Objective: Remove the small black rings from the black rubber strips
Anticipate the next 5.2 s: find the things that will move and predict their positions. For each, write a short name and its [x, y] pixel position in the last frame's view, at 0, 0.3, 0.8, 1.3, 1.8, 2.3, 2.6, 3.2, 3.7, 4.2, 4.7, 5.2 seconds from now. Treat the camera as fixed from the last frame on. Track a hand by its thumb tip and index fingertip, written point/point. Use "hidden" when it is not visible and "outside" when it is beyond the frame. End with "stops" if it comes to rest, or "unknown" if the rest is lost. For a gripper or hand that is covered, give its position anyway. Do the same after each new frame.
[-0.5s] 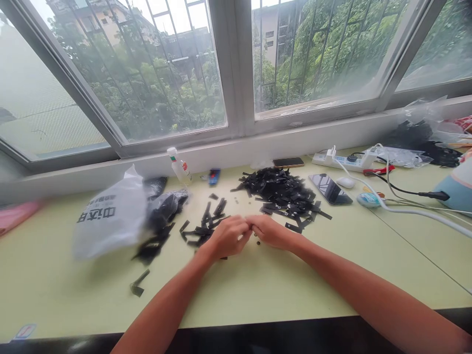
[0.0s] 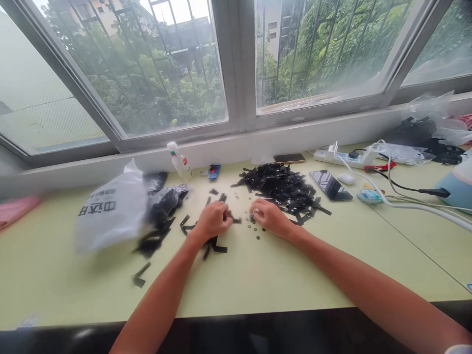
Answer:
short black rubber strip: [214, 192] [215, 193] [225, 196] [246, 211] [248, 210] [245, 214] [243, 217] [247, 217] [241, 216] hidden hidden hidden
black rubber strip: hidden hidden hidden hidden hidden hidden hidden hidden hidden [277, 203] [247, 213] [245, 213]
left hand: [227, 216]/[226, 217] [212, 198]/[218, 187] [226, 197]/[226, 201] [245, 213]/[244, 216] [247, 216]/[245, 222] [244, 220]/[244, 223] [243, 224]/[244, 229] [245, 223]/[245, 231] [238, 218]/[234, 228] [228, 214]/[228, 209] [248, 219]/[248, 202] [243, 217]/[243, 222]
right hand: [256, 213]/[252, 217] [257, 210]/[252, 212] [257, 205]/[252, 207] [250, 212]/[248, 216] [254, 211]/[255, 212] [249, 217]/[247, 219] [248, 220]/[242, 219] [251, 219]/[244, 222] [254, 215]/[248, 216] [280, 202]/[279, 202] [255, 210]/[252, 213] [248, 217]/[247, 221]

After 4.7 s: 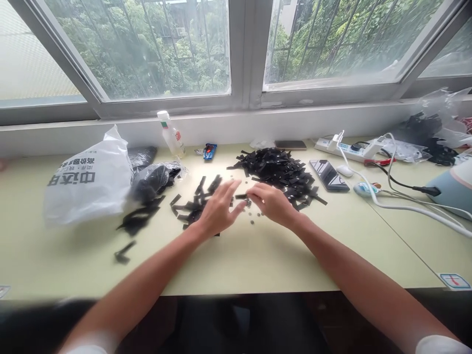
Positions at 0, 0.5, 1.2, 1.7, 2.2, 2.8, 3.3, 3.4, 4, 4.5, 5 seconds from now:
black rubber strip: [243, 197] [240, 196] [241, 201] [224, 199] hidden hidden hidden hidden hidden hidden hidden
black rubber strip: hidden hidden hidden hidden [246, 197] [235, 195] [240, 203] [232, 201] hidden hidden hidden
left hand: [244, 202]/[245, 185] [237, 201]/[237, 205] [235, 204]/[239, 209] [221, 195]/[217, 197] [243, 200]/[244, 198] [239, 204]/[233, 214] [239, 209]/[233, 217] [234, 207]/[228, 215] [234, 200]/[230, 203] [240, 199]/[241, 201] [239, 203]/[240, 208]
right hand: [252, 194]/[248, 198] [243, 201]/[241, 205] [247, 203]/[249, 213] [274, 181]/[276, 182] [248, 195]/[245, 196] [244, 200]/[238, 200] [248, 200]/[243, 204] [250, 199]/[246, 202] [275, 179]/[272, 178] [242, 201]/[238, 200] [244, 199]/[240, 199]

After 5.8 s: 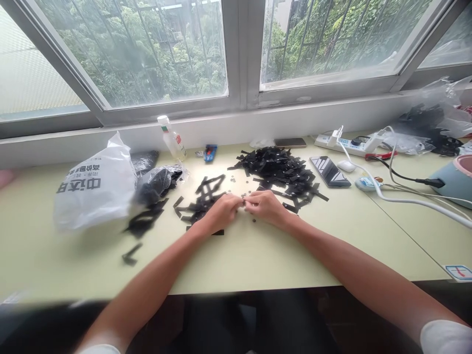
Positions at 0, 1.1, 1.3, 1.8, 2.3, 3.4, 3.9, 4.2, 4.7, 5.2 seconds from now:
black rubber strip: [243, 201] [227, 196] hidden hidden hidden hidden hidden hidden hidden hidden
black rubber strip: hidden hidden [268, 183] [241, 194] [239, 196] [236, 194] hidden hidden hidden hidden
black rubber strip: hidden hidden hidden hidden hidden hidden hidden [276, 174] [242, 194] [235, 187]
left hand: [238, 203]/[241, 212] [223, 197]/[222, 197] [226, 196]/[224, 185] [244, 203]/[246, 194] [242, 201]/[240, 204] [238, 196]/[238, 198] [224, 187]/[226, 191] [218, 185]/[215, 188] [234, 189]/[231, 176] [237, 193]/[239, 198]
right hand: [250, 203]/[257, 213] [269, 181]/[269, 178] [271, 180]/[270, 181] [248, 196]/[242, 198] [245, 198]/[240, 199] [255, 190]/[252, 191] [275, 178]/[274, 176] [278, 172]/[277, 169] [253, 190]/[247, 185] [247, 194]/[244, 182]

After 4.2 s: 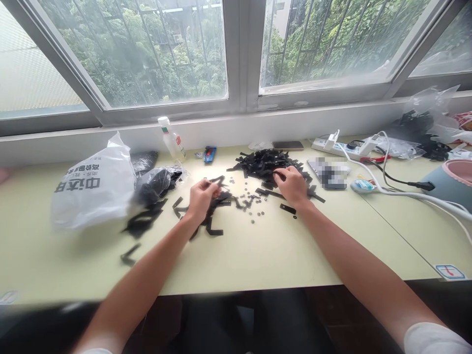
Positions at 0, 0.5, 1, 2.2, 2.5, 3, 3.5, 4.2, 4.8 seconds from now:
black rubber strip: [274, 176] [241, 195] [235, 188] [241, 193] [240, 194] [241, 194] [238, 198] [240, 197] [238, 194]
left hand: [217, 186]/[215, 189] [233, 190]/[231, 177] [236, 194]/[238, 199] [240, 199]/[238, 206] [240, 199]/[239, 207] [239, 201]/[242, 204] [234, 199]/[236, 196] [238, 198]/[242, 195] [241, 200]/[242, 206]
right hand: [276, 174]/[275, 171] [252, 191]/[246, 186] [246, 195]/[243, 183] [249, 194]/[248, 196] [245, 198]/[242, 197] [248, 196]/[247, 204] [248, 197]/[246, 198] [245, 197]/[241, 198] [244, 199]/[240, 200]

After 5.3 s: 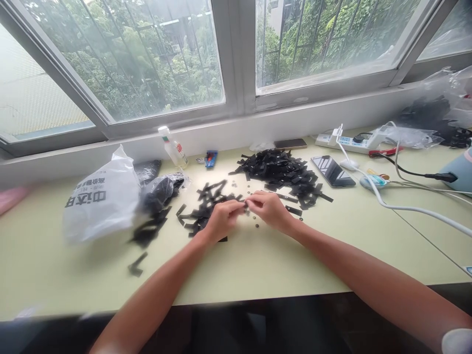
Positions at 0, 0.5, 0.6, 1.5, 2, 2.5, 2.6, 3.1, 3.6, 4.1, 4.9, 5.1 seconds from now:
black rubber strip: hidden hidden hidden [230, 191] [243, 198] [249, 193] [248, 194] [237, 203] hidden hidden hidden hidden
black rubber strip: hidden hidden hidden hidden hidden hidden hidden hidden hidden hidden [255, 183] [242, 201]
left hand: [241, 208]/[248, 211] [238, 206]/[238, 197] [236, 205]/[238, 201] [229, 193]/[227, 188] [239, 202]/[239, 198] [238, 210]/[248, 204] [238, 209]/[246, 204] [228, 203]/[233, 197] [228, 218]/[227, 203] [231, 225]/[225, 209] [245, 206]/[242, 194] [248, 207]/[247, 201]
right hand: [249, 202]/[245, 208] [252, 201]/[248, 200] [251, 202]/[247, 201] [242, 206]/[240, 202] [250, 199]/[247, 199] [254, 192]/[249, 191] [254, 193]/[249, 192] [245, 203]/[241, 200] [249, 196]/[245, 196] [276, 175]/[274, 172] [263, 184]/[258, 181] [247, 201]/[241, 201]

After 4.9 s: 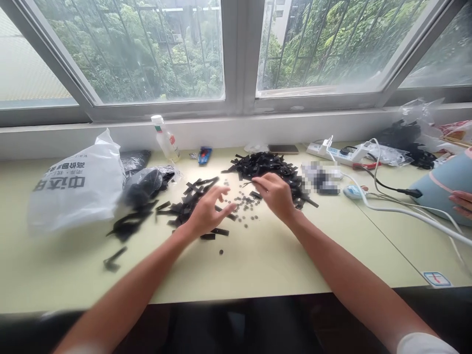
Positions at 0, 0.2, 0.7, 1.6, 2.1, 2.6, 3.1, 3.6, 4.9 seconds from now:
black rubber strip: [247, 183] [234, 200] [232, 201] [235, 203] [234, 196] [233, 196] [234, 200] [232, 196] hidden
left hand: [236, 205]/[234, 193] [239, 206]/[238, 200] [236, 204]/[238, 204] [233, 207]/[233, 215] [232, 200]/[233, 209] [231, 196]/[230, 209] [232, 206]/[232, 215] [232, 201]/[231, 209] [230, 198]/[231, 200]
right hand: [255, 184]/[251, 182] [239, 201]/[232, 199] [236, 206]/[226, 199] [240, 203]/[233, 204] [241, 199]/[235, 194] [238, 199]/[235, 197] [239, 203]/[235, 208] [240, 200]/[239, 206] [241, 194]/[242, 198]

